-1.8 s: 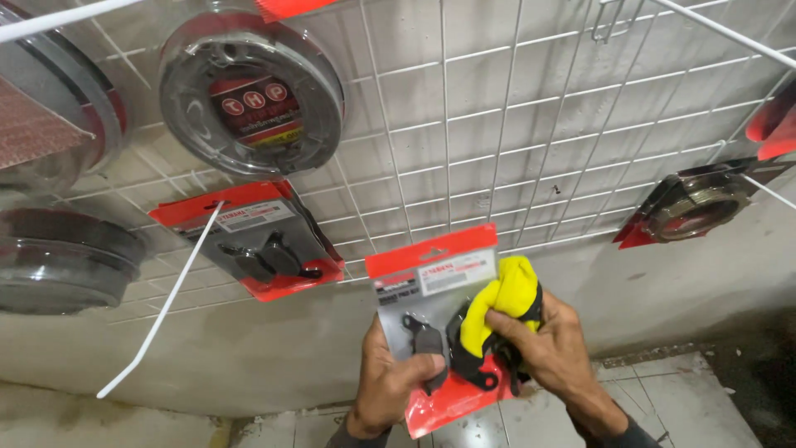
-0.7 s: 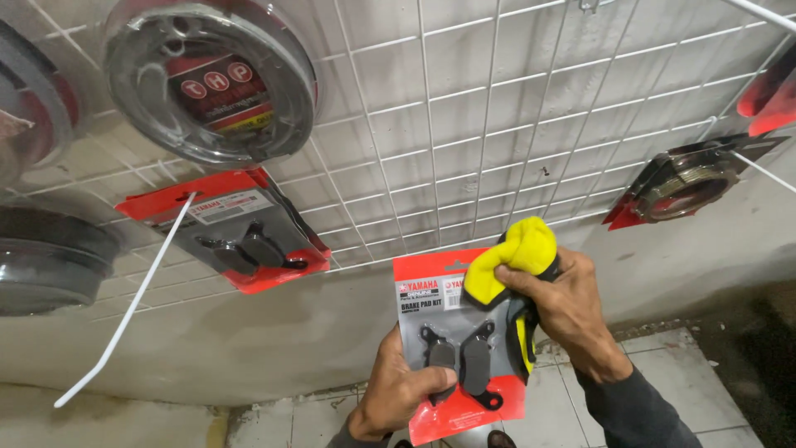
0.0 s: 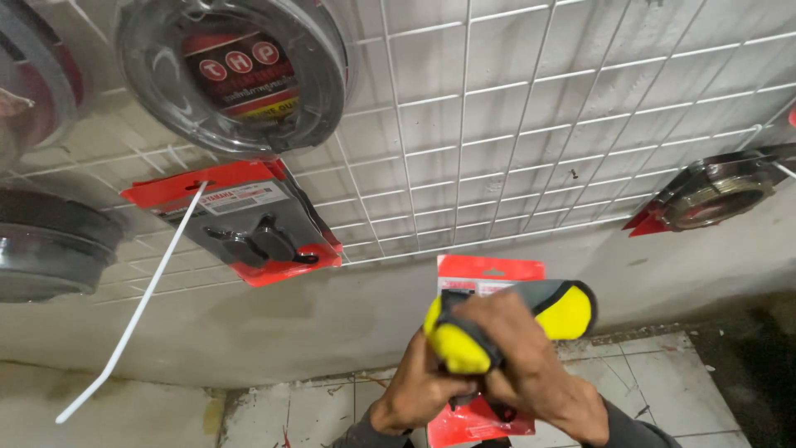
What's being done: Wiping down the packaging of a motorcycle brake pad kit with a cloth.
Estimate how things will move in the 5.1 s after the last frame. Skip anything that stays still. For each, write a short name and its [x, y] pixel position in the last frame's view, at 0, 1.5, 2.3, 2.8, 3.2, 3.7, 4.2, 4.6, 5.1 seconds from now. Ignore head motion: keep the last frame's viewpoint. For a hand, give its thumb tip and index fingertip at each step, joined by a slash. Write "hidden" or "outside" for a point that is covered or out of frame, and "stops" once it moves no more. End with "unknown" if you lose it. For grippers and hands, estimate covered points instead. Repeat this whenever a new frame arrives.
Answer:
red and grey Yamaha brake pad kit package: [488, 348] [492, 369] [437, 330] [427, 320] [453, 330] [458, 340] [463, 332] [441, 314] [441, 317]
yellow and dark grey cloth: [498, 324] [498, 289] [533, 309] [502, 340] [512, 314] [550, 278] [468, 356] [489, 350] [503, 326]
left hand: [472, 385]/[470, 315] [473, 392]/[472, 313] [428, 360]/[405, 289] [427, 353]/[394, 287] [443, 366]/[414, 293] [450, 367]/[433, 300] [465, 369]/[442, 297] [449, 353]/[421, 292] [448, 350]/[422, 302]
right hand: [500, 334]/[475, 294] [493, 316]/[471, 262] [526, 315]/[513, 302] [487, 345]/[485, 328] [495, 334]/[497, 312] [527, 290]/[563, 251] [493, 354]/[485, 314] [498, 363]/[500, 328] [493, 349]/[509, 321]

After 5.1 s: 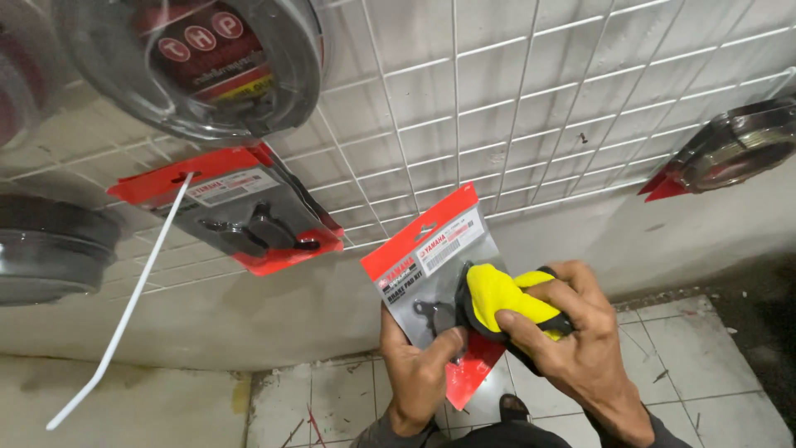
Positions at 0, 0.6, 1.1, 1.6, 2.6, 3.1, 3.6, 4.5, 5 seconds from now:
red and grey Yamaha brake pad kit package: [445, 296] [443, 296] [456, 297] [469, 318] [446, 316] [463, 320] [481, 335] [458, 350] [459, 349]
yellow and dark grey cloth: [510, 302] [485, 312] [487, 299] [475, 315] [492, 360] [487, 343] [474, 330] [454, 318] [503, 297]
left hand: [454, 329]/[424, 281] [459, 337]/[440, 299] [468, 344]/[456, 309] [467, 353]/[459, 311] [449, 349]/[442, 322] [459, 361]/[456, 327] [475, 372]/[474, 331] [451, 376]/[446, 332] [453, 383]/[443, 327]
right hand: [500, 326]/[516, 296] [476, 324]/[487, 298] [474, 303]/[491, 278] [471, 311]/[481, 282] [479, 362]/[493, 337] [481, 340]/[497, 318] [469, 328]/[486, 299] [439, 325]/[457, 292] [512, 289]/[514, 257]

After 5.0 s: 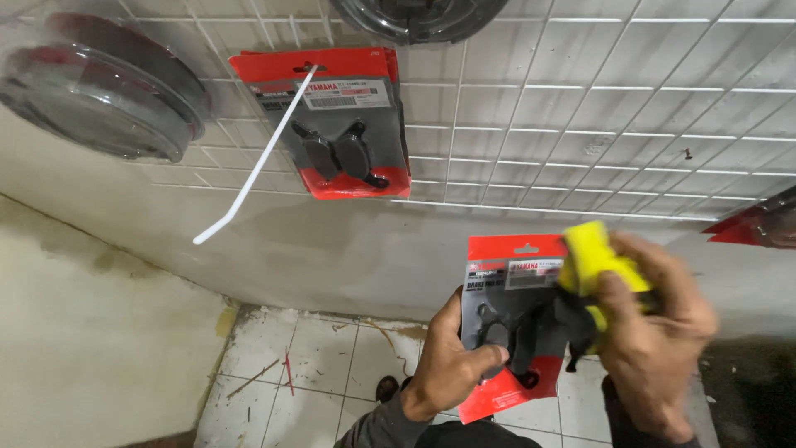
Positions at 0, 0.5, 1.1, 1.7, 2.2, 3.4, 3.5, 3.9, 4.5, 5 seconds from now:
red and grey Yamaha brake pad kit package: [514, 324] [515, 329] [523, 333] [518, 333] [513, 321] [490, 315] [501, 318] [511, 325] [512, 324] [490, 312]
yellow and dark grey cloth: [595, 280] [528, 289] [501, 326] [526, 295] [496, 302] [511, 287] [486, 306] [499, 285] [501, 271] [555, 238]
left hand: [499, 353]/[501, 299] [501, 355]/[502, 299] [515, 361]/[514, 304] [503, 356]/[507, 294] [498, 341]/[501, 287] [481, 339]/[485, 281] [485, 341]/[489, 280] [493, 344]/[498, 286] [498, 344]/[496, 282] [478, 333]/[473, 271]
right hand: [609, 274]/[618, 244] [540, 310]/[542, 278] [507, 338]/[506, 315] [523, 324]/[513, 302] [510, 323]/[496, 298] [511, 309]/[499, 284] [508, 317]/[493, 292] [508, 314]/[487, 284] [499, 306]/[485, 277] [558, 260]/[558, 235]

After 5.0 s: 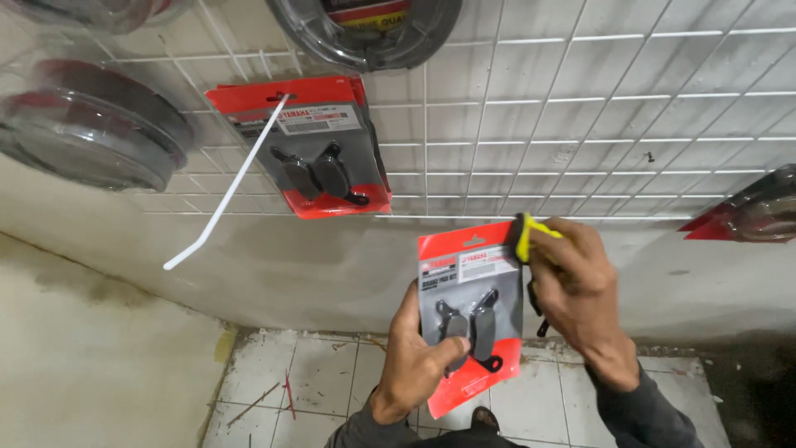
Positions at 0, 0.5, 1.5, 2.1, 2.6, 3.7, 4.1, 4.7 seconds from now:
red and grey Yamaha brake pad kit package: [471, 316] [485, 283] [468, 254] [470, 256] [468, 258] [469, 280] [506, 324] [486, 317]
yellow and dark grey cloth: [531, 241] [566, 307] [488, 312] [491, 290] [493, 345] [600, 276] [566, 304] [550, 303]
left hand: [461, 338]/[454, 278] [478, 318]/[482, 288] [474, 287]/[477, 280] [484, 297]/[484, 277] [482, 298]/[486, 282] [470, 301]/[470, 276] [500, 340]/[511, 311] [483, 330]/[492, 303]
right hand: [536, 263]/[534, 239] [522, 288]/[517, 279] [501, 329]/[496, 291] [501, 315]/[497, 286] [505, 337]/[498, 315] [611, 283]/[594, 249] [549, 279]/[550, 259] [532, 289]/[527, 281]

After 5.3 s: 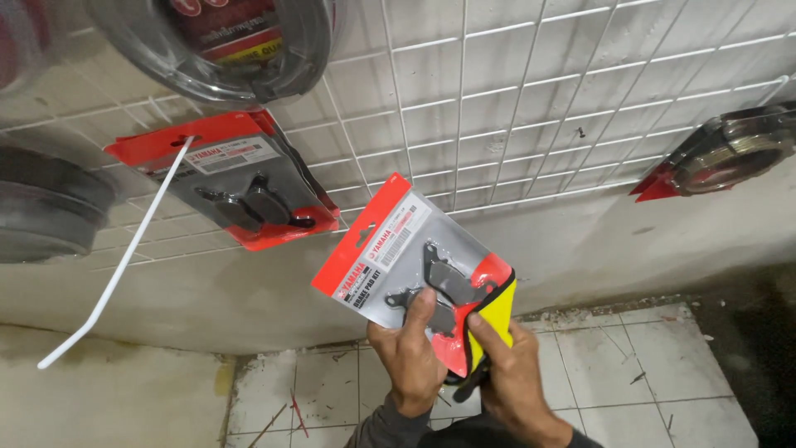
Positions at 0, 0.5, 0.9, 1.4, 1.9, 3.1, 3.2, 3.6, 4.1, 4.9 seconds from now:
red and grey Yamaha brake pad kit package: [419, 279] [421, 280] [423, 281] [422, 285] [420, 289] [430, 302] [402, 295] [402, 295] [418, 299] [395, 288]
yellow and dark grey cloth: [493, 324] [509, 312] [506, 306] [532, 249] [541, 243] [467, 282] [470, 292] [471, 298] [471, 284] [440, 341]
left hand: [426, 294]/[417, 268] [432, 299]/[418, 270] [441, 304]/[424, 274] [440, 314]/[430, 283] [442, 318]/[433, 290] [445, 330]/[429, 293] [428, 324]/[416, 291] [422, 322]/[409, 295] [444, 327]/[429, 293] [401, 319]/[409, 301]
right hand: [480, 314]/[471, 306] [489, 304]/[482, 292] [487, 297]/[484, 303] [542, 259]/[521, 246] [535, 246]/[538, 234] [476, 321]/[465, 281] [477, 327]/[465, 294] [485, 324]/[474, 288] [481, 307]/[470, 282] [454, 363]/[433, 323]

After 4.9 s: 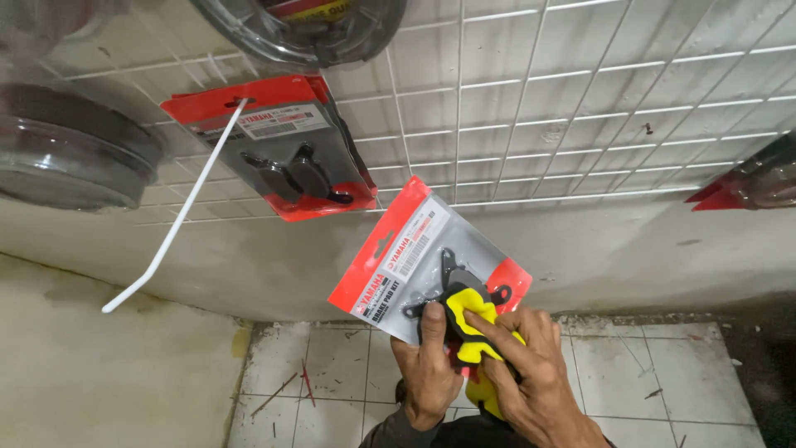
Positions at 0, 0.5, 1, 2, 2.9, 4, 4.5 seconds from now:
red and grey Yamaha brake pad kit package: [433, 274] [427, 282] [444, 315] [442, 313] [426, 287] [405, 285] [420, 291]
yellow and dark grey cloth: [476, 333] [499, 322] [477, 297] [478, 292] [458, 335] [490, 349] [527, 304]
left hand: [436, 306]/[445, 289] [435, 311]/[430, 280] [476, 357]/[470, 326] [468, 350]/[465, 335] [435, 323]/[436, 300] [423, 308]/[415, 290] [432, 312]/[423, 283]
right hand: [488, 357]/[471, 314] [508, 332]/[493, 303] [493, 314]/[467, 292] [501, 322]/[475, 284] [474, 363]/[452, 325] [486, 329]/[473, 316] [519, 282]/[513, 274]

